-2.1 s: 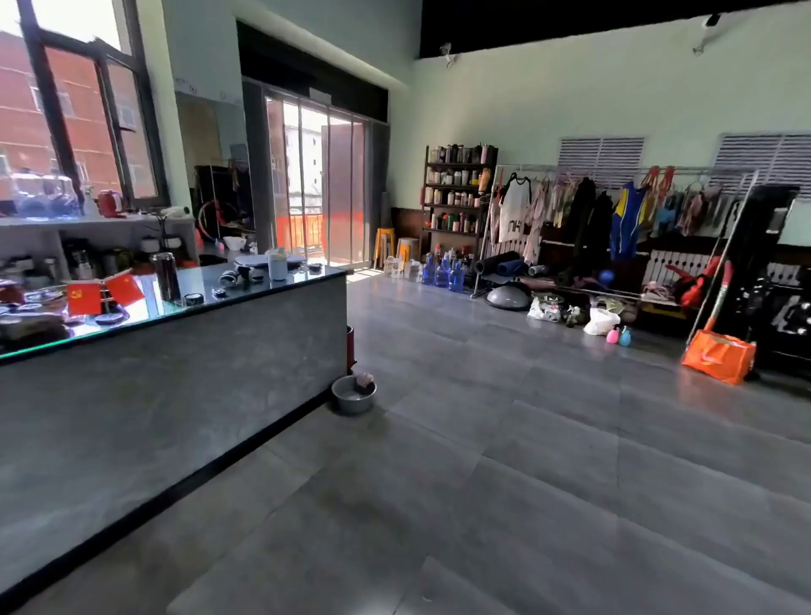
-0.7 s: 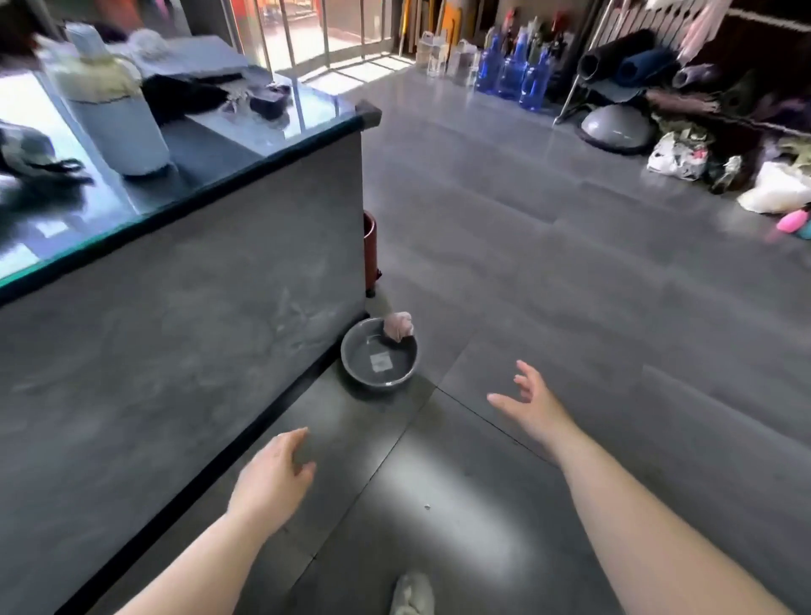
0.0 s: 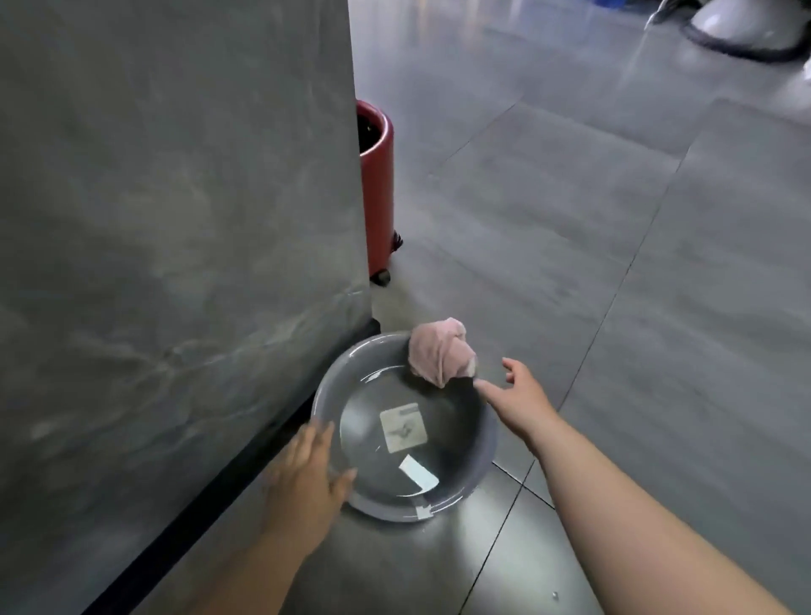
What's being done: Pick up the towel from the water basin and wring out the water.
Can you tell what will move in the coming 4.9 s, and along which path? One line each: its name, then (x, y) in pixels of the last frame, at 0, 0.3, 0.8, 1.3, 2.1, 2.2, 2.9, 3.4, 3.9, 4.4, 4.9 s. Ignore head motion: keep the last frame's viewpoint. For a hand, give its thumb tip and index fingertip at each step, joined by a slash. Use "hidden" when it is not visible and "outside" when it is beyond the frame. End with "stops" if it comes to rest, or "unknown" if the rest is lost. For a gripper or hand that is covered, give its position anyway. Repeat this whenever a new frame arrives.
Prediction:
pink towel with white trim: (441, 351) (438, 352) (440, 349) (462, 371) (494, 411) (539, 440) hidden hidden hidden hidden hidden
left hand: (356, 451)/(325, 403) (360, 453)/(349, 439) (356, 446)/(349, 433) (459, 435)/(453, 367) (491, 338)/(501, 358) (522, 347)/(536, 359) unknown
right hand: (471, 381)/(498, 358) (435, 351)/(466, 343) (457, 346)/(458, 359) (472, 365)/(473, 377) (522, 435)/(477, 383) (632, 439)/(512, 400) unknown

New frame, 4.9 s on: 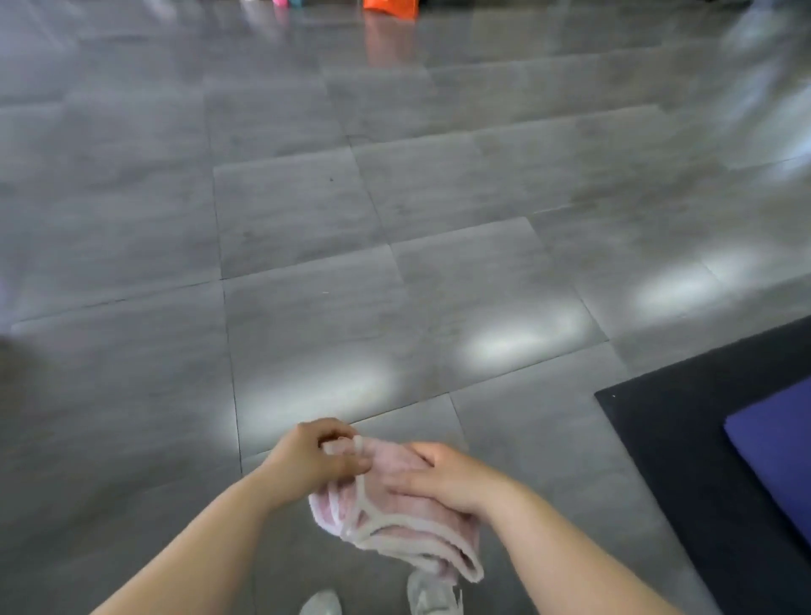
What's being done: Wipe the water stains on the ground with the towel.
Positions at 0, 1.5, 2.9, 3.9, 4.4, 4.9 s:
pink towel with white trim: (395, 507) (302, 506) (270, 477) (232, 479) (232, 562) (264, 518)
left hand: (381, 469)/(367, 444) (263, 575)/(210, 570) (250, 588)/(206, 573) (196, 585)/(186, 595) (206, 585)/(190, 598) (201, 588)/(174, 594)
right hand: (377, 484)/(382, 474) (306, 524)/(278, 501) (261, 495)/(252, 465) (239, 498)/(226, 484) (247, 577)/(222, 568) (265, 548)/(248, 520)

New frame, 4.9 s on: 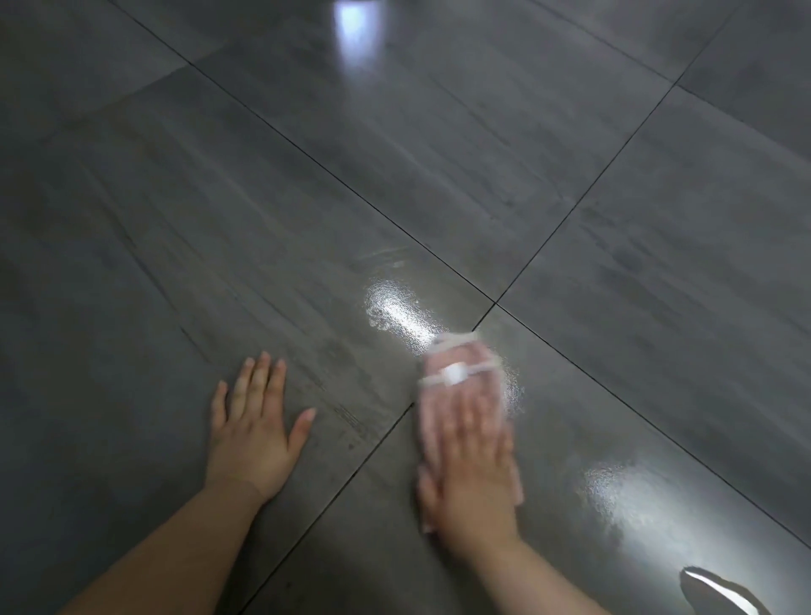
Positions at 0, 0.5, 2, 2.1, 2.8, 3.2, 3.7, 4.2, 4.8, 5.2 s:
pink towel with white trim: (465, 425) (517, 381) outside outside outside (672, 475) (588, 444) outside outside (750, 582)
left hand: (313, 404)/(274, 356) (313, 394)/(277, 387) (566, 559)/(564, 432) (566, 559)/(564, 432) (492, 516)/(474, 397) (486, 516)/(471, 397) (483, 516)/(470, 396) (482, 517)/(471, 397) (476, 507)/(473, 400) (477, 508)/(473, 400)
right hand: (421, 469)/(439, 395) (466, 396)/(494, 354) (786, 586)/(800, 529) (777, 601)/outside (766, 551)/outside (660, 517)/(640, 460) (574, 483)/(557, 418) outside outside outside

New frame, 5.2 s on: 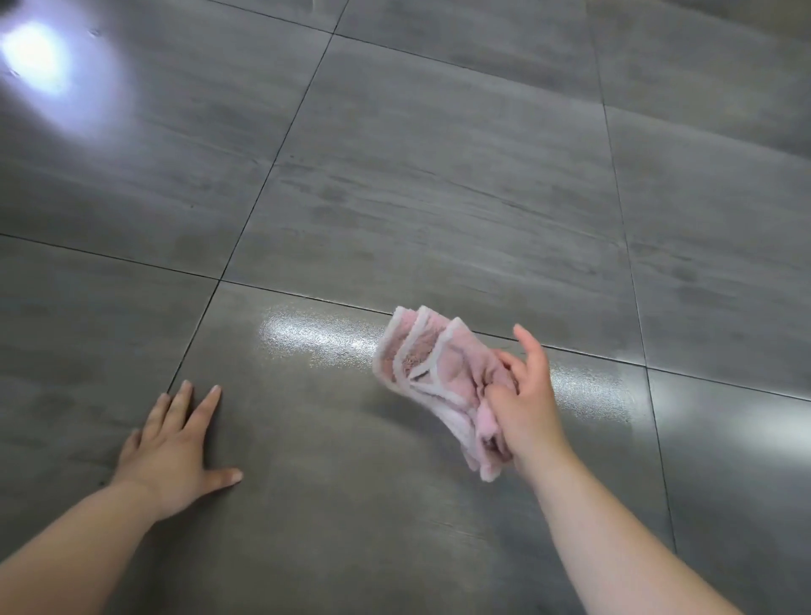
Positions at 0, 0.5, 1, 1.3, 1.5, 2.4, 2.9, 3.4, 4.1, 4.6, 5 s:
pink towel with white trim: (450, 387) (428, 351) (524, 299) (387, 300) (329, 331) (555, 391) (390, 432) (515, 351) (492, 301) (293, 372) (389, 319)
left hand: (250, 461)/(213, 372) (249, 459)/(210, 373) (246, 463)/(203, 374) (245, 462)/(204, 373) (245, 460)/(204, 371) (320, 465)/(272, 378) (320, 467)/(276, 375) (227, 472)/(150, 388) (217, 461)/(139, 379) (213, 460)/(143, 377) (124, 335)/(144, 321)
right hand: (490, 381)/(498, 325) (392, 388)/(420, 350) (512, 308)/(529, 288) (369, 318)/(383, 277) (337, 355)/(321, 328) (547, 417)/(553, 382) (395, 480)/(389, 429) (486, 365)/(503, 343) (466, 310)/(493, 290) (298, 416)/(290, 404) (407, 331)/(368, 298)

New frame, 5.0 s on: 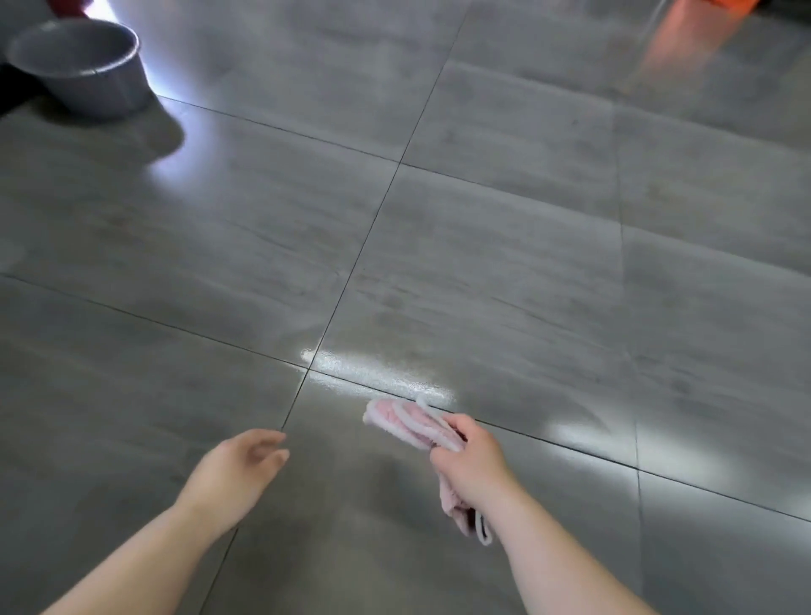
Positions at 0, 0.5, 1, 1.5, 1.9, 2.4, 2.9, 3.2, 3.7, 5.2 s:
pink towel with white trim: (433, 450) hidden hidden hidden outside (595, 186) (536, 221) (486, 224) (476, 225) (501, 190)

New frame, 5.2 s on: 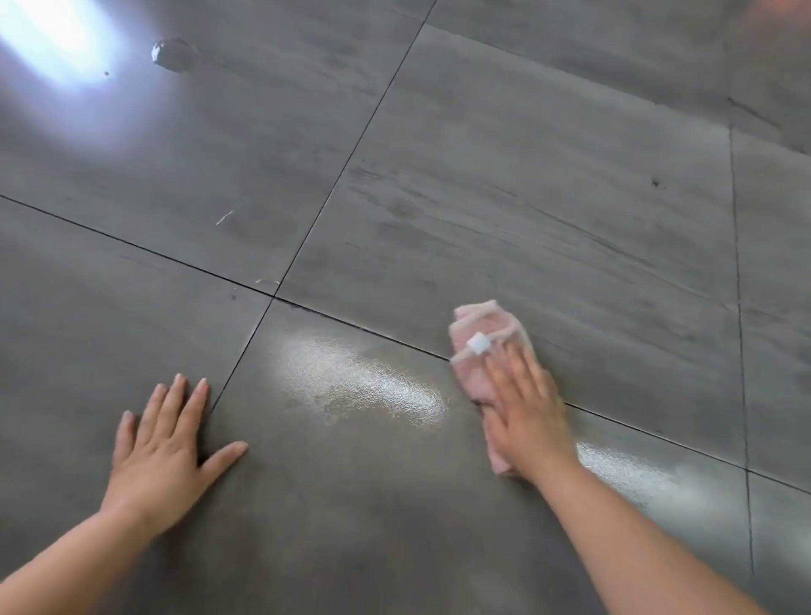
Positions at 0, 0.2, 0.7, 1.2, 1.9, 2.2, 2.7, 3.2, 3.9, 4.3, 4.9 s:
pink towel with white trim: (495, 378) (618, 379) (354, 338) (315, 432) (470, 448) outside (623, 461) (486, 471) outside (465, 406) (433, 352)
left hand: (244, 442)/(212, 366) (232, 432)/(205, 371) (229, 423)/(210, 407) (243, 430)/(196, 362) (436, 470)/(420, 364) (426, 490)/(395, 371) (424, 482)/(408, 366) (396, 475)/(394, 372) (163, 559)/(136, 471) (154, 556)/(127, 462) outside/(137, 487)
right hand: (484, 405)/(486, 356) (585, 365)/(622, 346) (359, 373)/(350, 327) (320, 478)/(304, 417) (474, 499)/(458, 441) (784, 548)/(808, 526) (624, 497)/(612, 446) (490, 529)/(477, 471) outside (432, 449)/(447, 394) (409, 383)/(417, 331)

